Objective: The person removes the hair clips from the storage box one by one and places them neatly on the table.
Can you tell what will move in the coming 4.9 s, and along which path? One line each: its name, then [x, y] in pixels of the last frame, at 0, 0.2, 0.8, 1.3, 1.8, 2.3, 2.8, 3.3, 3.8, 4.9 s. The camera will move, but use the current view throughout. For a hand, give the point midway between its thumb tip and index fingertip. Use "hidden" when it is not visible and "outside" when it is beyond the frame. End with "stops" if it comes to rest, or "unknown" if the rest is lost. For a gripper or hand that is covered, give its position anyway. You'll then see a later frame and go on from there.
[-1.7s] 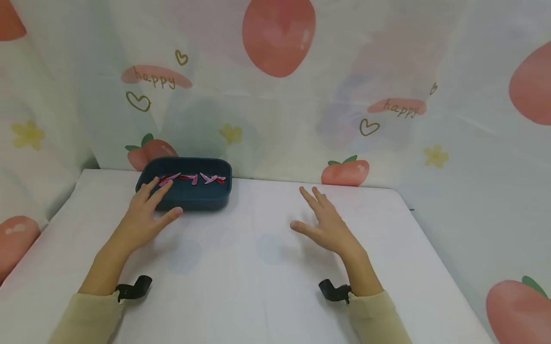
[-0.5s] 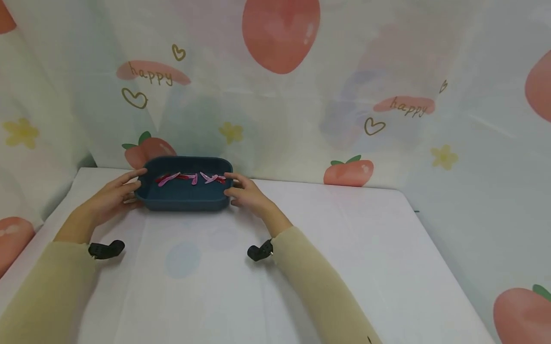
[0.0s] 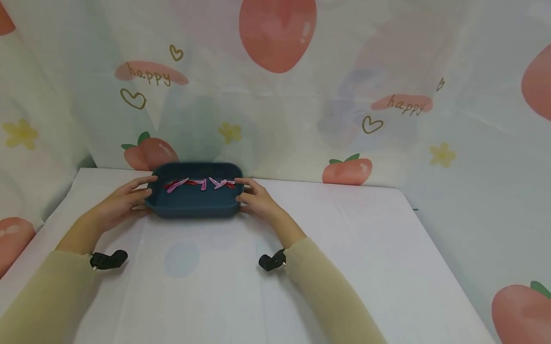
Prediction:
dark teal storage box: [195, 189] [201, 193] [217, 202] [231, 209] [246, 218] [258, 224] [265, 231] stops
light pink hair clip: [214, 182] [214, 182] [214, 182] [214, 182] [214, 182] [214, 182] [214, 182] [214, 182] [214, 182] [286, 224]
left hand: [166, 183] [171, 187] [186, 198] [199, 206] [212, 212] [225, 218] [229, 224] stops
right hand: [246, 188] [252, 191] [269, 202] [284, 211] [298, 221] [313, 230] [319, 235] [303, 201] [286, 212] [284, 220]

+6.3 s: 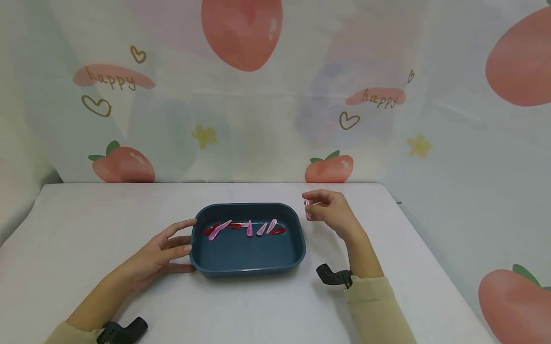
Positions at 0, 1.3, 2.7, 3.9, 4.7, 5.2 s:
light pink hair clip: [307, 208] [306, 225] stops
red hair clip: [277, 231] [277, 231] [277, 231] [277, 231] [261, 255] [261, 252]
right hand: [314, 201] [313, 220] [292, 206] [263, 228] [261, 248] [262, 244]

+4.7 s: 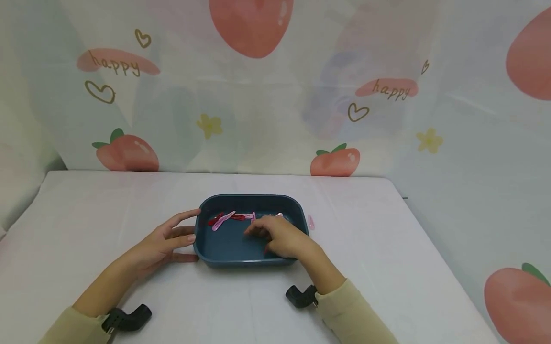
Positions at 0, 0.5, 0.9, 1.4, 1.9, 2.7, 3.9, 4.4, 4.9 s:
red hair clip: [266, 248] [265, 245] [265, 243] [259, 219] [277, 206] [302, 196] [319, 199] [318, 215] [318, 221]
right hand: [265, 241] [266, 237] [267, 240] [267, 216] [285, 198] [311, 187] [327, 191] [326, 208] [325, 214]

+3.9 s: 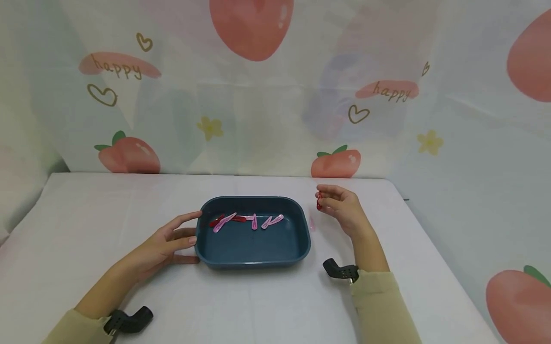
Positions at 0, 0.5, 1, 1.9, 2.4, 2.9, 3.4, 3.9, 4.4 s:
red hair clip: [319, 201] [319, 216] [318, 222] stops
light pink hair clip: [266, 223] [266, 223] [266, 223] [266, 223] [266, 223] [266, 223] [264, 227] [263, 230] [266, 235]
right hand: [328, 193] [327, 210] [326, 215] [320, 199] [303, 198] [281, 209] [269, 217] [267, 223] [267, 232]

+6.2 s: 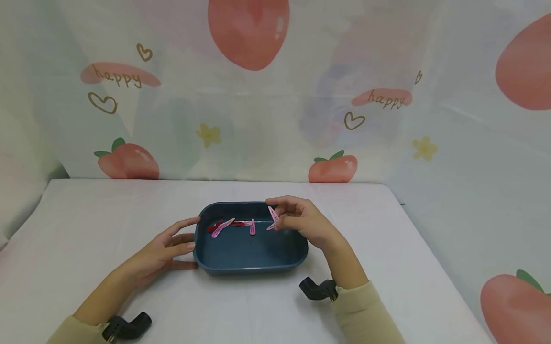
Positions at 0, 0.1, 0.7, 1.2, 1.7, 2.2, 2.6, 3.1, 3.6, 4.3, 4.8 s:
light pink hair clip: [274, 215] [276, 214] [291, 210] [299, 206] [310, 205] [317, 209] [321, 217] [322, 223] stops
right hand: [281, 213] [283, 211] [297, 204] [306, 201] [316, 200] [325, 204] [328, 213] [328, 219] [326, 213] [295, 205] [265, 222]

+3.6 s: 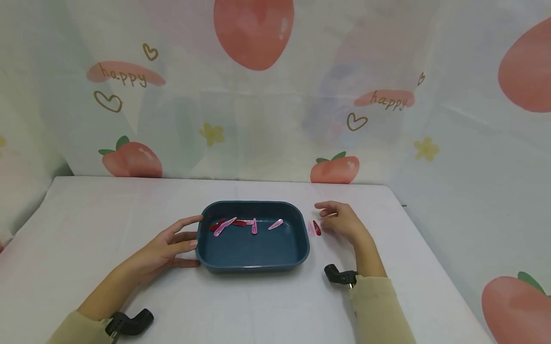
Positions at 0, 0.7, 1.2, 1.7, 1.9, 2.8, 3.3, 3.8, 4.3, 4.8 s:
bright pink hair clip: [254, 226] [254, 226] [254, 226] hidden hidden [254, 236] [259, 242] [258, 237] [259, 223] [265, 221]
right hand: [328, 213] [297, 205] [267, 221] [265, 228] [266, 229] [261, 238] [264, 242] [266, 233] [268, 218] [274, 213]

